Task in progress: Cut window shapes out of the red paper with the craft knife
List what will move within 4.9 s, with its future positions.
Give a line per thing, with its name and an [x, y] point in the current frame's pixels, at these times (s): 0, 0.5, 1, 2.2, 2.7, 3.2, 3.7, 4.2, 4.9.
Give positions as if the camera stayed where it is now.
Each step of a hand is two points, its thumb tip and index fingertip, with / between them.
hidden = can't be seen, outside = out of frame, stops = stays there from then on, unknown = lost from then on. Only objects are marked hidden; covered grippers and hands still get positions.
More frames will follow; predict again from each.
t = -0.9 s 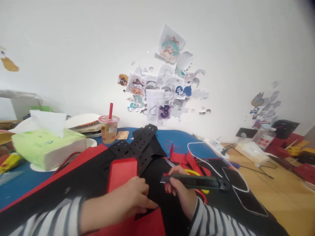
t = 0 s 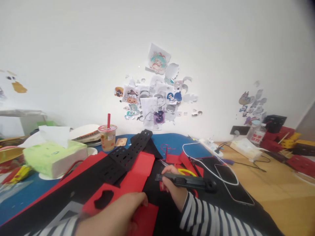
dark green craft knife: [187, 182] [187, 189] [187, 197] [177, 201] [178, 197] [180, 184] [173, 209] [162, 217] [161, 222]
red paper box template with cutout: [128, 193] [129, 185] [128, 188] [126, 190] [127, 188] [135, 179] [137, 188] stops
left hand: [124, 230]/[145, 209] [142, 206]/[148, 206] [149, 206]/[149, 210] [149, 203]/[150, 209] [150, 203]/[150, 208] [149, 208]/[151, 215] [145, 210]/[152, 209] stops
right hand: [163, 178]/[163, 175] [163, 200]/[156, 197] [164, 201]/[157, 202] [161, 199]/[156, 203] [162, 199]/[157, 201] [167, 179]/[167, 175] [158, 215]/[152, 216] [156, 217]/[146, 219] [156, 220]/[147, 223]

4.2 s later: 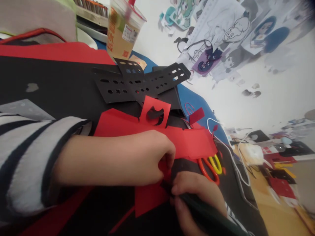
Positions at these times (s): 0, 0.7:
dark green craft knife: [207, 214] [200, 218]

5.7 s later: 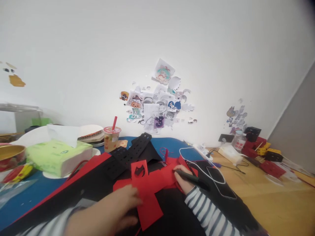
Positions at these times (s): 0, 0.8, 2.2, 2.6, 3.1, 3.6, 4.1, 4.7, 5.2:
dark green craft knife: [192, 178] [193, 176] [186, 194] [185, 195] [184, 196] [181, 198] [182, 198] [181, 198] [180, 201]
left hand: [136, 228]/[144, 211] [146, 201]/[150, 199] [154, 200]/[152, 203] [154, 199]/[152, 203] [155, 198]/[151, 203] stops
right hand: [176, 172]/[174, 171] [171, 175]/[170, 174] [163, 200]/[159, 201] [163, 200]/[160, 201] [162, 200]/[159, 202] stops

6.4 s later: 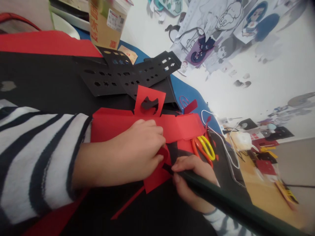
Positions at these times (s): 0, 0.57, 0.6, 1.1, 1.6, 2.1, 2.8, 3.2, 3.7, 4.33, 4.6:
dark green craft knife: [230, 204] [230, 206] [230, 206] [223, 207] [216, 206] [218, 207] [218, 208] [222, 207] stops
right hand: [178, 172]/[173, 174] [179, 172]/[173, 174] [179, 173]/[173, 173] [180, 174]/[175, 177] [178, 177]/[172, 178] [182, 175]/[175, 176] [180, 177]/[176, 179] [181, 177]/[175, 177] [182, 176]/[176, 178] stops

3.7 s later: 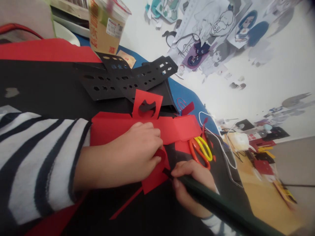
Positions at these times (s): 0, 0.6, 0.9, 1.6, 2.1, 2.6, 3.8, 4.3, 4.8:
dark green craft knife: [219, 207] [219, 205] [217, 206] [216, 205] [219, 204] [222, 205] [226, 170] [228, 177] [254, 198]
left hand: [158, 154]/[153, 159] [159, 154]/[153, 160] [160, 154]/[152, 161] [159, 155]/[152, 161] [158, 155]/[152, 160] [159, 155]/[152, 162] [161, 172]/[166, 163] [156, 166]/[160, 160] [148, 169]/[157, 171]
right hand: [180, 177]/[174, 179] [180, 179]/[175, 180] [180, 177]/[174, 181] [180, 177]/[173, 179] [179, 178]/[171, 180] [178, 175]/[171, 178] [174, 170]/[177, 150] [170, 170]/[175, 152] [208, 165]/[188, 151]

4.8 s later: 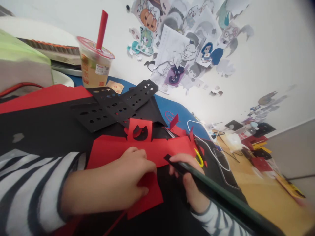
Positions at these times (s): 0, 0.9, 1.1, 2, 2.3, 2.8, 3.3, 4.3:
dark green craft knife: [219, 195] [207, 209] [201, 206] [193, 210] [190, 207] [190, 208] [191, 210] [199, 214]
red paper box template with cutout: [140, 152] [138, 152] [139, 152] [138, 154] [139, 153] [139, 154] [139, 154] [145, 160]
left hand: [140, 186]/[149, 187] [147, 182]/[144, 186] [147, 182]/[145, 186] [148, 184]/[146, 186] [149, 181]/[144, 186] [147, 182]/[143, 187] [148, 182]/[144, 186] [146, 195]/[144, 197]
right hand: [184, 173]/[171, 164] [164, 194]/[157, 203] [165, 194]/[158, 199] [166, 198]/[156, 204] [166, 199]/[157, 204] [166, 199]/[158, 204] [166, 202]/[156, 207] [162, 209]/[154, 220]

